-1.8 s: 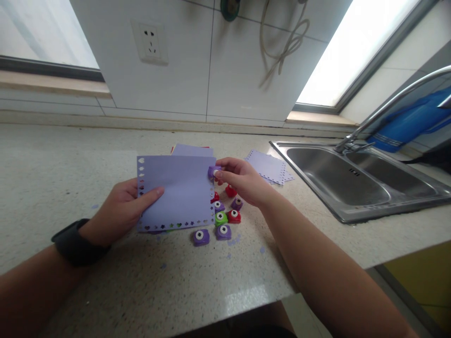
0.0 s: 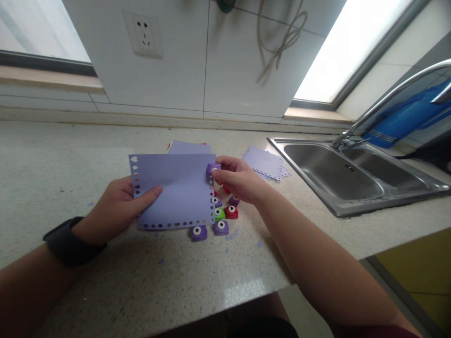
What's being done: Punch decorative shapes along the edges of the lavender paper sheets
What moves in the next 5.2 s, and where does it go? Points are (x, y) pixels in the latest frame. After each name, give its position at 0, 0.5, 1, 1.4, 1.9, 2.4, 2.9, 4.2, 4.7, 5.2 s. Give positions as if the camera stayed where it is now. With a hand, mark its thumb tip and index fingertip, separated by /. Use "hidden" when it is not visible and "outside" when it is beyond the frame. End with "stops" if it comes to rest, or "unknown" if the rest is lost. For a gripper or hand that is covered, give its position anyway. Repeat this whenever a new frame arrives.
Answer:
lavender paper sheet with punched edges: (173, 191) (173, 192) (175, 197) (175, 198) (175, 197) (172, 188) (168, 182) (165, 178) (156, 170) (147, 161)
purple craft punch: (213, 171) (214, 172) (220, 177) (224, 177) (223, 175) (229, 158) (219, 174) (217, 182) stops
left hand: (164, 188)/(165, 186) (165, 189)/(165, 188) (167, 193)/(168, 191) (168, 195)/(168, 188) (168, 193)/(167, 190) (163, 187)/(161, 187) (157, 182)/(158, 178) (155, 177)/(156, 172) unknown
right hand: (211, 173)/(209, 169) (210, 177)/(212, 170) (212, 184)/(220, 175) (212, 183)/(223, 175) (211, 182)/(223, 173) (224, 159)/(224, 159) (214, 170)/(215, 173) (220, 170)/(214, 168) (212, 176)/(209, 180) (198, 185)/(194, 179)

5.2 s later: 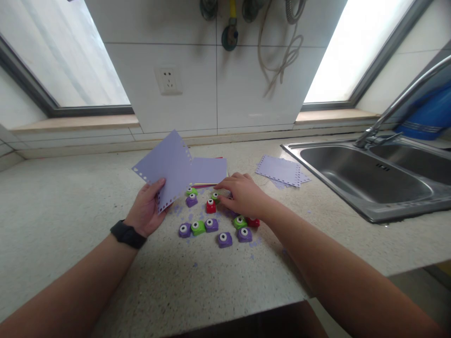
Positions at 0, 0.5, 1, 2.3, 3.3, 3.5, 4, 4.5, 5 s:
lavender paper sheet with punched edges: (178, 179) (171, 172) (196, 193) (191, 194) (192, 194) (190, 196) (190, 197) (195, 196) (199, 197)
green craft punch: (215, 197) (218, 192) (237, 162) (238, 171) (238, 172) (239, 174) (238, 174) (235, 177) (236, 172)
right hand: (220, 196)/(215, 191) (221, 193)/(220, 190) (237, 164)/(243, 161) (236, 186)/(237, 161) (237, 187)/(237, 163) (237, 188)/(238, 164) (237, 189)/(237, 166) (233, 188)/(233, 169) (238, 174)/(234, 168)

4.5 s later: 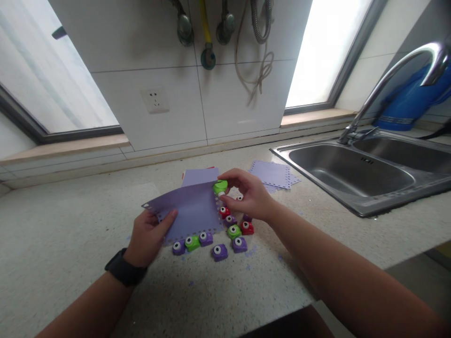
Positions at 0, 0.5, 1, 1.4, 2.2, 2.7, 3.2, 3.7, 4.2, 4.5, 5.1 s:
lavender paper sheet with punched edges: (187, 210) (190, 211) (193, 218) stops
left hand: (177, 210)/(175, 204) (179, 210)/(179, 208) (185, 215)/(185, 214) stops
right hand: (221, 199)/(219, 180) (225, 184)/(222, 179) (221, 187)/(218, 186) (222, 186)/(220, 185) stops

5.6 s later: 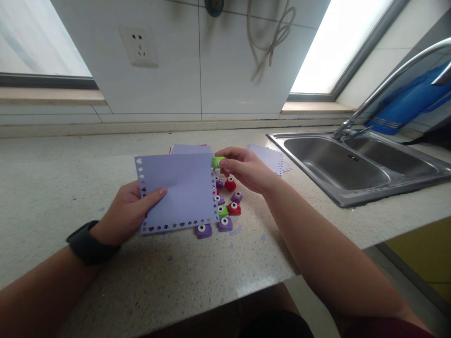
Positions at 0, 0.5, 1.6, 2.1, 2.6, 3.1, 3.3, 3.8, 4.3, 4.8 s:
green craft punch: (218, 162) (217, 163) (216, 165) (214, 165) (214, 167) (216, 169) (216, 169) (217, 169) (220, 170) (221, 172)
right hand: (218, 163)/(215, 159) (218, 165)/(215, 159) (216, 166)/(214, 161) (214, 167)/(213, 163) (213, 169)/(212, 166) (212, 169)/(213, 168) (212, 170)/(214, 168) (211, 170)/(216, 166) (212, 174)/(222, 167) (212, 178)/(223, 169)

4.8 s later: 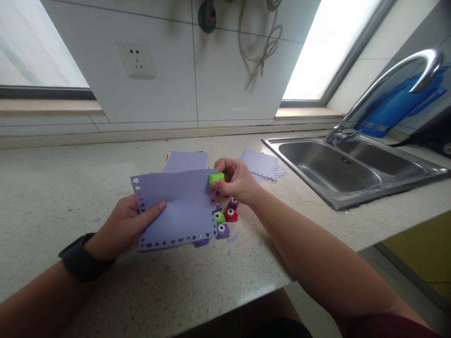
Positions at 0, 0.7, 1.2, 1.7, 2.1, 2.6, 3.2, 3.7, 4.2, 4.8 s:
lavender paper sheet with punched edges: (176, 207) (172, 200) (163, 190) (162, 188) (159, 184) (145, 169) (123, 154) (124, 157) (137, 163) (161, 176)
green craft punch: (216, 179) (216, 168) (212, 180) hidden hidden hidden hidden hidden (214, 192) (214, 192)
purple craft punch: hidden hidden (186, 223) (186, 223) (186, 223) (186, 223) (186, 223) (185, 223) (191, 200) (210, 160)
left hand: (171, 205)/(169, 204) (164, 198)/(165, 196) (155, 189)/(157, 183) (154, 188)/(155, 181) (149, 184)/(151, 178) (137, 177)/(145, 170) (130, 176)/(121, 167) (131, 176)/(124, 167) (135, 178)/(131, 170) (150, 186)/(149, 180)
right hand: (208, 186)/(218, 176) (216, 167)/(215, 166) (211, 177)/(213, 183) (214, 179)/(215, 184) (212, 182)/(220, 190) (210, 185)/(213, 187) (186, 210)/(183, 208) (183, 235)/(183, 220) (192, 208)/(189, 197) (209, 166)/(215, 156)

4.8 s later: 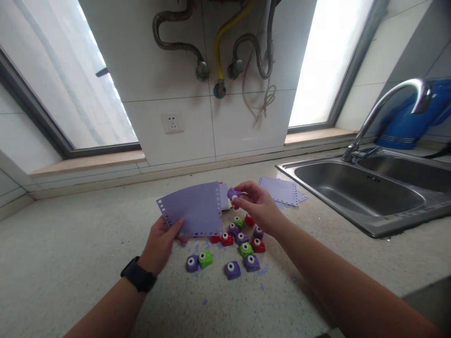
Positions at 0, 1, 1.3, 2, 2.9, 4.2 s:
lavender paper sheet with punched edges: (193, 210) (197, 213) (196, 214) (195, 216) (198, 217) (199, 218)
left hand: (186, 219)/(183, 214) (187, 221)/(183, 221) (187, 220)/(183, 221) (185, 221)/(182, 220) (187, 223)/(186, 225) (189, 228)/(186, 225)
right hand: (233, 201)/(237, 190) (236, 209)/(239, 190) (236, 209)/(239, 191) (235, 209)/(238, 191) (233, 214)/(233, 195) (236, 201)/(231, 193)

